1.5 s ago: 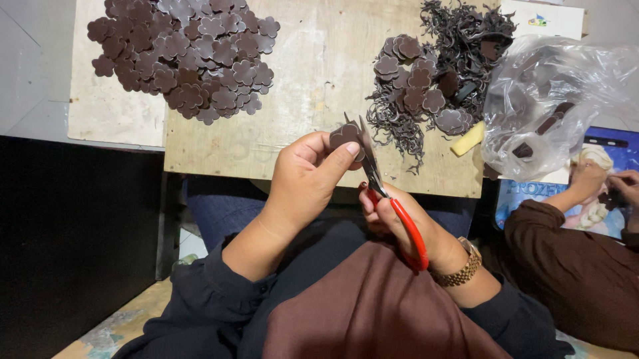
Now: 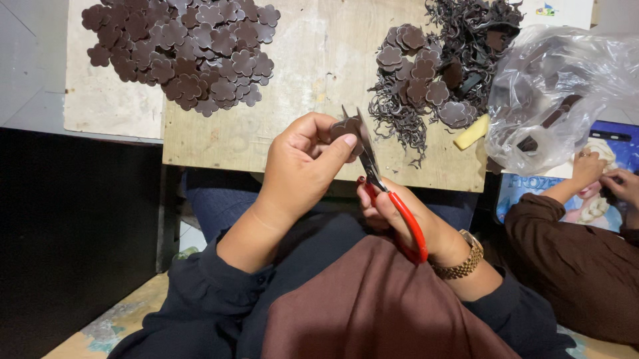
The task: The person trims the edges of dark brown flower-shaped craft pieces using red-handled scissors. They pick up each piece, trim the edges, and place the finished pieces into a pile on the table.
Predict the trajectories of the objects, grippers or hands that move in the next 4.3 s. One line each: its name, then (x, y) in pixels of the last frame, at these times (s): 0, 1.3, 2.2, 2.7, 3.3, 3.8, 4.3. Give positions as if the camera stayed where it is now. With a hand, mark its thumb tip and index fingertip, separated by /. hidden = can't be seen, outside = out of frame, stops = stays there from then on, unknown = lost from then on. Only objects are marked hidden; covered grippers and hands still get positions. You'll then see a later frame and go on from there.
dark brown flower-shaped piece: (345, 134) (368, 151) (366, 145) (362, 144) (357, 142) (345, 133) (337, 130)
left hand: (350, 141)/(348, 136) (369, 156)/(365, 162) (365, 149)/(362, 155) (363, 150)/(357, 155) (352, 142)/(353, 147) (343, 136)/(342, 133) (340, 137)/(342, 130)
right hand: (380, 194)/(366, 209) (393, 192)/(358, 197) (391, 193)/(357, 198) (388, 187)/(369, 202) (388, 188)/(372, 205) (384, 190)/(372, 208) (382, 192)/(355, 196)

